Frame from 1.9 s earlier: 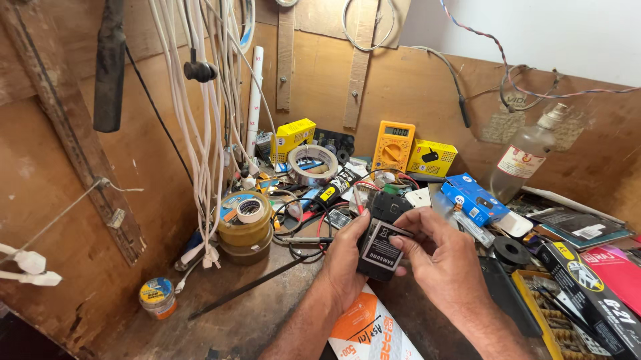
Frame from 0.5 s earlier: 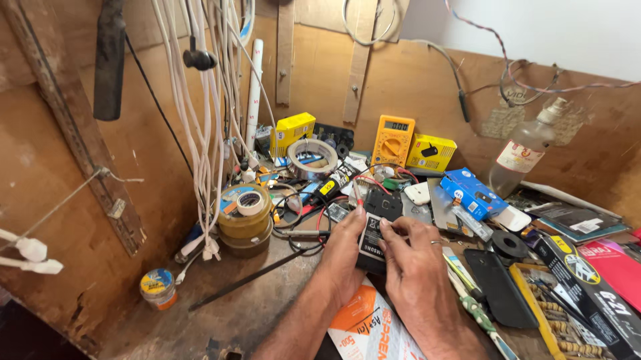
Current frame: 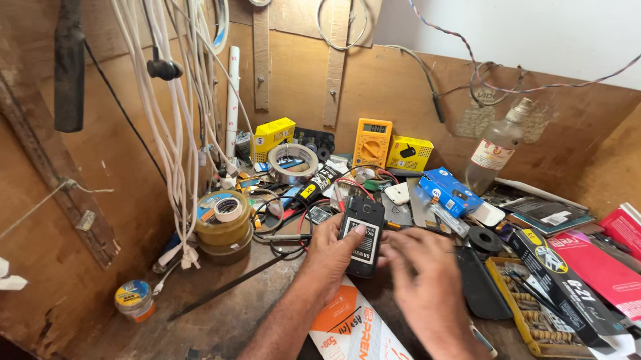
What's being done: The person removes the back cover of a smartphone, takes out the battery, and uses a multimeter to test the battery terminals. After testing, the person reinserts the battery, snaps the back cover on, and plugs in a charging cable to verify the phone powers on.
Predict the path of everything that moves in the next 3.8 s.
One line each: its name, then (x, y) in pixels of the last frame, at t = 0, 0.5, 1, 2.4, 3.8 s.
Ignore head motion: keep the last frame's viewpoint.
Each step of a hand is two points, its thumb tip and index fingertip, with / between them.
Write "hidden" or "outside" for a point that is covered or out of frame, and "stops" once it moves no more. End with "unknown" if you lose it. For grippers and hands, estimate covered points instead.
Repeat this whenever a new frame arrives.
Samsung smartphone: (362, 236) (359, 234) (361, 233) (364, 238) (364, 263)
Samsung phone battery: (361, 241) (358, 239) (360, 238) (365, 244) (369, 271)
left hand: (364, 224)/(370, 221) (358, 222)/(369, 220) (363, 226)/(370, 216) (357, 215)/(367, 218) (305, 228)/(310, 232)
right hand: (389, 253)/(389, 239) (459, 276)/(471, 270) (456, 262)/(465, 257) (370, 260)/(380, 238) (358, 286)/(372, 246)

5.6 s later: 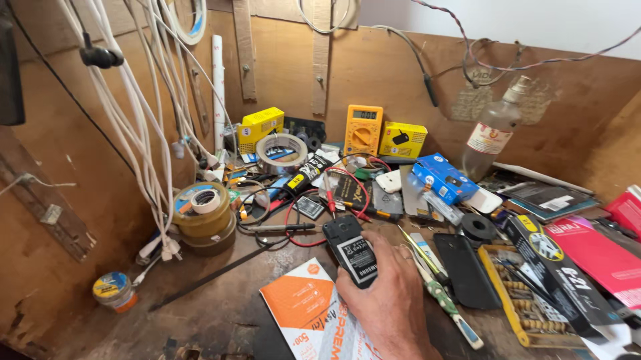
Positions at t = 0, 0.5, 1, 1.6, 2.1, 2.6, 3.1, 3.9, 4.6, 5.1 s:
Samsung smartphone: (352, 250) (352, 249) (353, 250) (371, 242) (370, 237) (368, 240) (360, 248) (359, 252) (359, 252) (372, 256)
Samsung phone battery: (358, 258) (358, 258) (360, 258) (376, 251) (375, 247) (374, 249) (365, 257) (366, 260) (364, 258) (376, 260)
right hand: (345, 271)/(364, 235) (347, 272)/(365, 231) (347, 272)/(366, 231) (356, 262)/(389, 224) (360, 252)/(389, 223) (355, 255)/(384, 226) (348, 268)/(379, 221) (349, 267)/(378, 226) (345, 259)/(367, 230) (288, 279)/(296, 256)

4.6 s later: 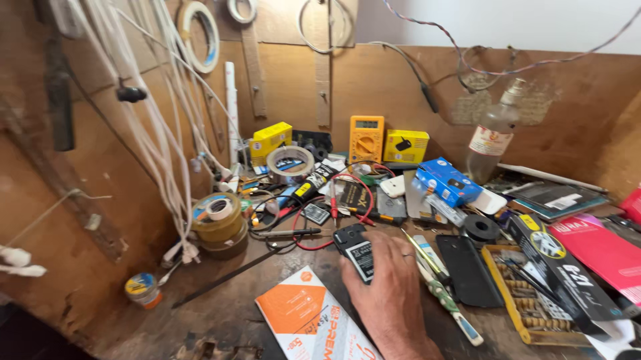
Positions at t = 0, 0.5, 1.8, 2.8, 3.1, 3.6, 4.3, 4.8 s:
Samsung smartphone: (358, 254) (367, 257) hidden (357, 219) (347, 221) (349, 204) (349, 233) (336, 227)
Samsung phone battery: (363, 260) (372, 260) hidden (359, 221) (347, 223) (342, 206) (343, 222) (330, 216)
white charging cable: hidden (182, 303) (376, 289) (394, 297) (406, 294) (406, 313) (393, 324) (392, 330)
left hand: (210, 341)/(194, 310) (181, 313)/(158, 275) (392, 245)/(333, 215) (361, 228)/(363, 215) (358, 228)/(358, 211) (351, 216)/(346, 214) (355, 228)/(345, 203) (342, 222)/(330, 199)
right hand: (346, 262)/(365, 234) (290, 280)/(298, 260) (400, 250)/(390, 250) (395, 251)/(392, 255) (422, 247)/(416, 252) (421, 231)/(411, 242) (391, 239)/(384, 245) (382, 244)/(384, 241)

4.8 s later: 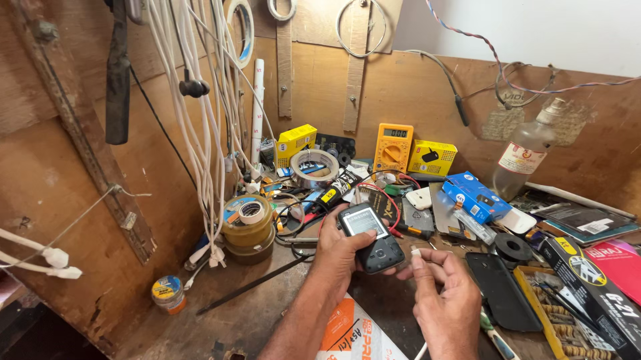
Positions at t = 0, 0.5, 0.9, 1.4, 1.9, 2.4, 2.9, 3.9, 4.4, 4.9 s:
Samsung smartphone: (371, 238) (384, 247) (396, 249) (390, 236) (376, 233) stops
Samsung phone battery: (365, 226) (384, 237) (406, 247) (399, 241) (381, 233) stops
left hand: (372, 233)/(358, 208) (391, 251)/(377, 209) (392, 258)/(394, 236) (387, 228)/(378, 222) (377, 229)/(352, 207) (375, 230)/(350, 207) (375, 231)/(349, 206) (376, 231)/(350, 202) stops
right hand: (414, 259)/(415, 256) (433, 256)/(433, 256) (450, 256)/(446, 260) (432, 256)/(433, 260) (422, 258)/(418, 257) (411, 258)/(415, 258) (409, 261)/(414, 260) (405, 263)/(407, 263) (411, 263)/(407, 262) (406, 261)/(401, 268)

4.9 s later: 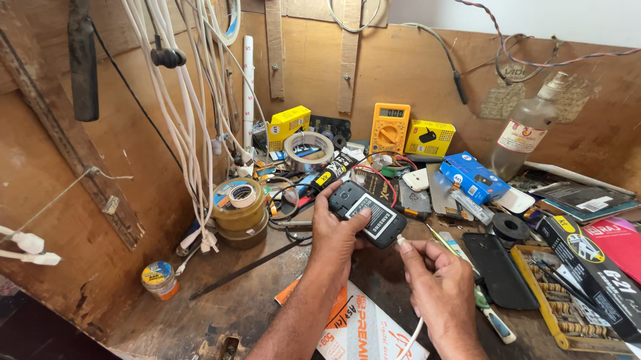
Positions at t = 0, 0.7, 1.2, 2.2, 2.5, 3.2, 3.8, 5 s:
Samsung smartphone: (368, 214) (368, 214) (368, 218) (370, 220) (376, 234) (375, 233) (384, 236) (398, 220)
Samsung phone battery: (372, 217) (373, 220) (374, 223) (375, 226) (379, 239) (379, 237) (387, 236) hidden
white charging cable: (416, 333) (417, 332) (415, 341) (422, 332) (410, 300) (411, 319) hidden (407, 302)
left hand: (370, 212)/(343, 183) (370, 215)/(350, 179) (368, 217)/(348, 184) (373, 217)/(348, 188) (379, 230)/(360, 195) (379, 229)/(361, 197) (367, 203)/(379, 199) (383, 224)/(380, 216)
right hand: (402, 244)/(398, 252) (401, 254)/(396, 258) (396, 255)/(396, 254) (399, 246)/(400, 258) (405, 241)/(410, 251) (392, 247)/(407, 238) (381, 258)/(392, 228) (428, 240)/(419, 239)

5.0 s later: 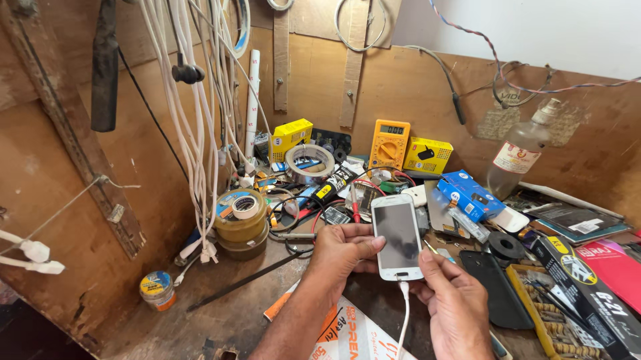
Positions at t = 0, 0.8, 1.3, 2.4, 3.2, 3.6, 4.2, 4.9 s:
right hand: (427, 258)/(418, 256) (427, 260)/(419, 257) (427, 259)/(418, 259) (428, 258)/(420, 260) (428, 258)/(417, 259) (428, 257)/(419, 259) (425, 256)/(415, 257) (408, 262)/(414, 240)

